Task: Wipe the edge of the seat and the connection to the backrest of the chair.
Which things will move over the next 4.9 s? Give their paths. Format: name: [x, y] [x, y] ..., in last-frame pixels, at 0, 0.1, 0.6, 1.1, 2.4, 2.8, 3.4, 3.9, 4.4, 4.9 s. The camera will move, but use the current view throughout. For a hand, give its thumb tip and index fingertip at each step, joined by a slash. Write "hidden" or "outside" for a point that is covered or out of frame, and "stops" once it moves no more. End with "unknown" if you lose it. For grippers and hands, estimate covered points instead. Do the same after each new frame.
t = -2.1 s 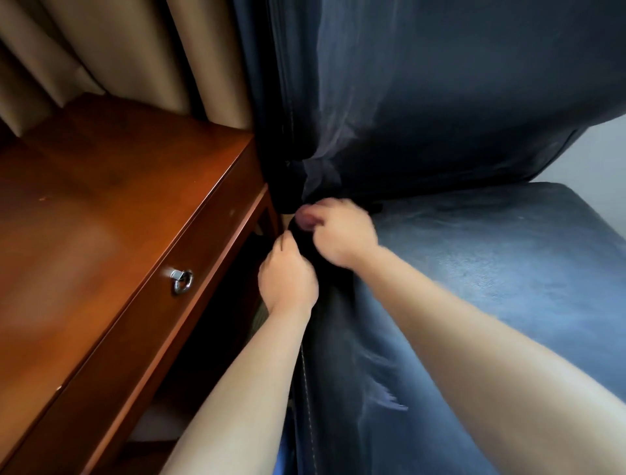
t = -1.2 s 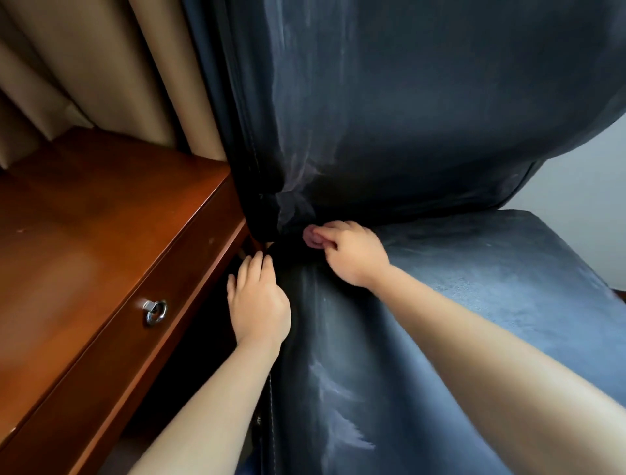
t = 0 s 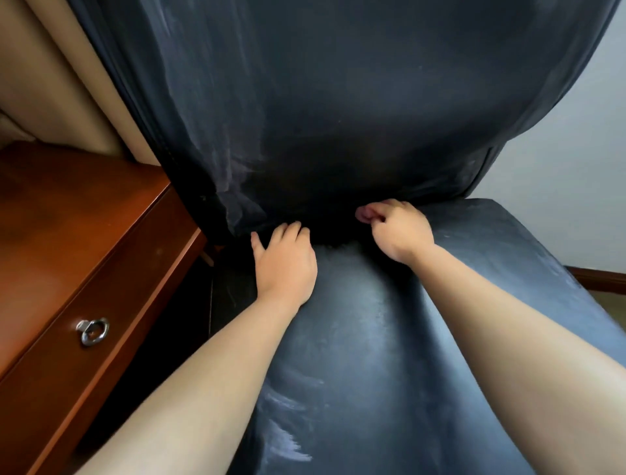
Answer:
pink cleaning cloth: [365, 214] [350, 221] [394, 206] [400, 209] [470, 216] [487, 224] [518, 237] [534, 229] outside outside
left hand: [304, 240]/[304, 224] [309, 237]/[306, 214] [342, 229]/[335, 206] [352, 231]/[341, 212] [436, 214]/[427, 197] [438, 226]/[432, 216] [461, 224]/[448, 224] [491, 230]/[476, 212] [546, 336]/[514, 285] outside/[583, 378]
right hand: [375, 216]/[355, 208] [362, 228]/[345, 217] [409, 211]/[387, 203] [413, 219]/[393, 207] [486, 227]/[467, 208] [503, 240]/[485, 225] [525, 255]/[517, 243] [543, 242]/[534, 219] outside outside

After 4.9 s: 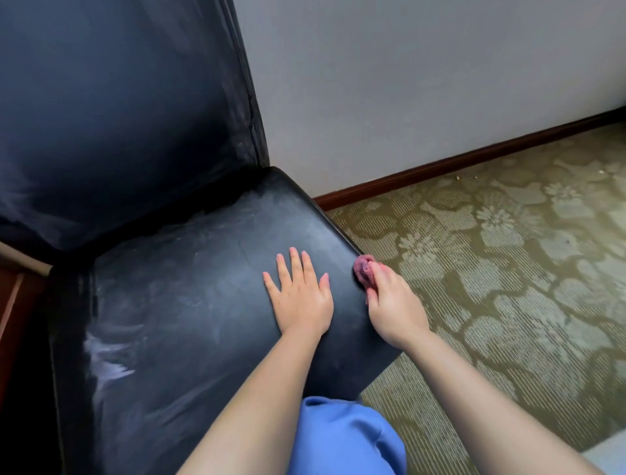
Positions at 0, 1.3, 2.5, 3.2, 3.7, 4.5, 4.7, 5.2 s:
pink cleaning cloth: [364, 269] [418, 295] [393, 262] [391, 285] [357, 299] [349, 306] [343, 313] [333, 337]
black leather swivel chair: [171, 235] [171, 235] [171, 235] [179, 223] [195, 224] [229, 227] [233, 218] [246, 219]
left hand: [323, 271]/[299, 248] [337, 278]/[322, 250] [341, 271]/[334, 242] [342, 290]/[337, 258] [328, 322]/[327, 294] [304, 343]/[295, 306] [298, 348]/[292, 305] [283, 363]/[284, 315]
right hand: [369, 285]/[369, 258] [415, 304]/[415, 283] [394, 276]/[396, 251] [394, 299]/[399, 273] [364, 319]/[365, 286] [348, 329]/[356, 298] [340, 337]/[352, 306] [325, 358]/[341, 327]

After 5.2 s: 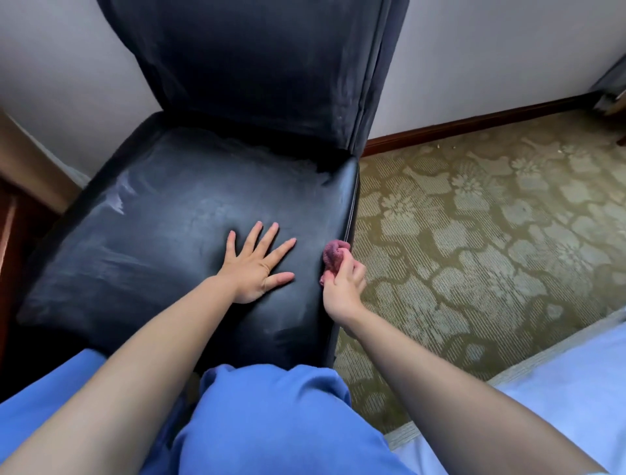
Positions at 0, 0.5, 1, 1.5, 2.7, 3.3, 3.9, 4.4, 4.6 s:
pink cleaning cloth: [335, 256] [323, 268] [341, 200] [356, 162] [330, 248] [234, 377] [267, 330] [226, 406] [232, 402]
black leather swivel chair: [249, 157] [262, 160] [259, 156] [268, 153] [263, 172] [275, 179] [276, 184] [270, 189] [268, 189]
left hand: [292, 273]/[292, 235] [287, 265]/[281, 228] [310, 241]/[293, 206] [328, 203]/[320, 178] [269, 289]/[278, 261] [255, 295]/[261, 269] [247, 312]/[253, 275] [253, 311]/[260, 281] [248, 327]/[257, 291]
right hand: [328, 271]/[341, 248] [326, 283]/[324, 259] [342, 209]/[346, 193] [354, 169]/[354, 159] [334, 271]/[328, 239] [242, 401]/[223, 356] [274, 345]/[262, 307] [244, 414]/[213, 387] [248, 425]/[219, 390]

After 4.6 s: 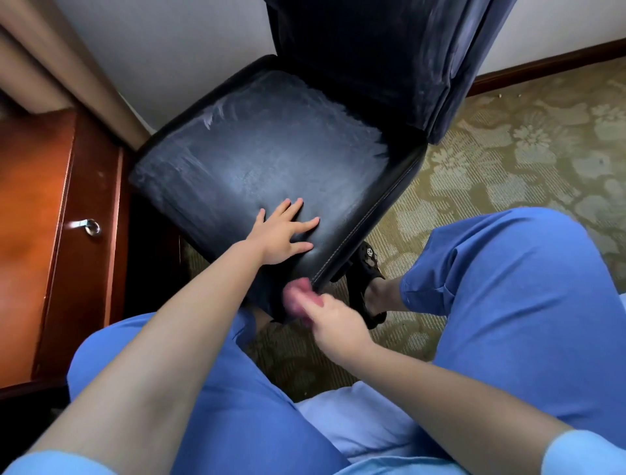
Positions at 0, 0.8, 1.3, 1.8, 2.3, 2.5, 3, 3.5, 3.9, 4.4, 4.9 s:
pink cleaning cloth: [299, 298] [316, 289] [331, 262] [373, 220] [361, 229] [373, 216] [398, 169] [385, 186] [358, 217] [379, 204] [390, 185]
black leather swivel chair: [328, 122] [333, 120] [340, 117] [339, 119] [342, 112] [344, 110] [339, 103] [348, 110] [345, 113] [345, 113] [357, 102]
left hand: [310, 243]/[317, 216] [312, 242]/[318, 216] [311, 240]/[315, 211] [321, 273]/[312, 222] [340, 256]/[336, 200] [348, 257]/[353, 191] [353, 255]/[358, 185] [328, 264]/[337, 193] [324, 266]/[335, 194] [321, 264]/[336, 195] [330, 258]/[343, 195]
right hand: [311, 316]/[288, 288] [345, 309]/[309, 289] [344, 269]/[325, 240] [383, 236]/[377, 194] [358, 242]/[373, 211] [371, 229]/[385, 196] [400, 169]/[404, 169] [388, 183]/[391, 188] [358, 215]/[364, 222] [386, 197]/[374, 209] [393, 181]/[386, 180]

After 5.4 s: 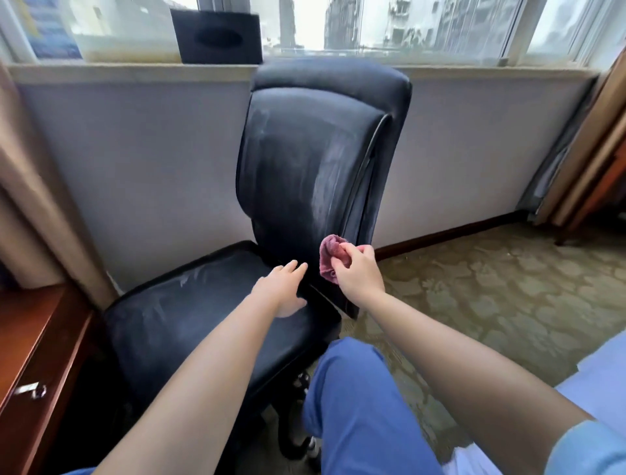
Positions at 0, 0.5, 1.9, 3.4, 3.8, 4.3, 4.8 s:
pink cleaning cloth: [333, 256] [353, 141] [346, 133] [353, 134] [363, 129] [355, 182] [358, 173]
black leather swivel chair: [279, 269] [289, 240] [288, 216] stops
left hand: [304, 298]/[304, 258] [329, 200]/[334, 170] [311, 183]/[320, 152] [321, 188]/[327, 157] [326, 181]/[329, 150] [333, 192]/[335, 150] [351, 188]/[333, 145]
right hand: [334, 256]/[334, 248] [366, 162]/[362, 142] [353, 143]/[347, 131] [365, 147]/[357, 129] [370, 139]/[367, 125] [358, 186]/[358, 178] [361, 178]/[360, 167]

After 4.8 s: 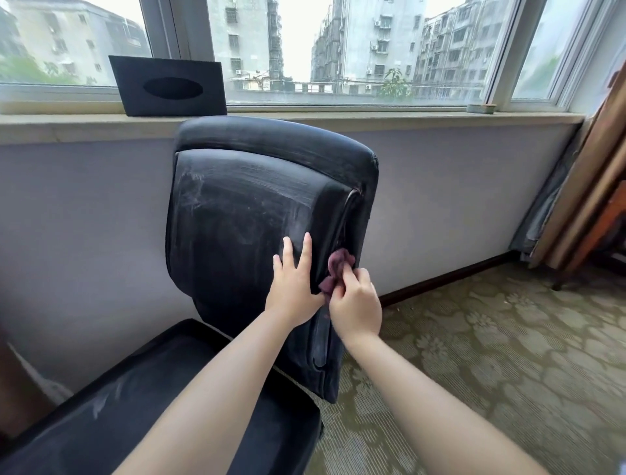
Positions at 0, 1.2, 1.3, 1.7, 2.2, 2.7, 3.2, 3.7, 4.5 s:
pink cleaning cloth: [337, 267] [347, 220] [345, 231] [372, 201] [351, 232] [338, 293] [340, 283] [349, 300] [388, 287]
black leather swivel chair: [245, 328] [243, 327] [244, 326] [244, 330] [247, 329] [244, 336] [242, 349] [243, 367] [250, 415]
left hand: [329, 287]/[303, 231] [320, 289]/[305, 229] [321, 290]/[305, 230] [322, 291]/[305, 231] [324, 291]/[305, 231] [316, 315]/[304, 239] [310, 332]/[306, 261] [333, 329]/[310, 262] [326, 341]/[340, 279]
right hand: [341, 276]/[339, 258] [354, 230]/[355, 199] [355, 242]/[353, 210] [372, 224]/[380, 185] [361, 252]/[358, 225] [342, 302]/[337, 278] [346, 294]/[343, 264] [357, 305]/[354, 271] [397, 288]/[403, 259]

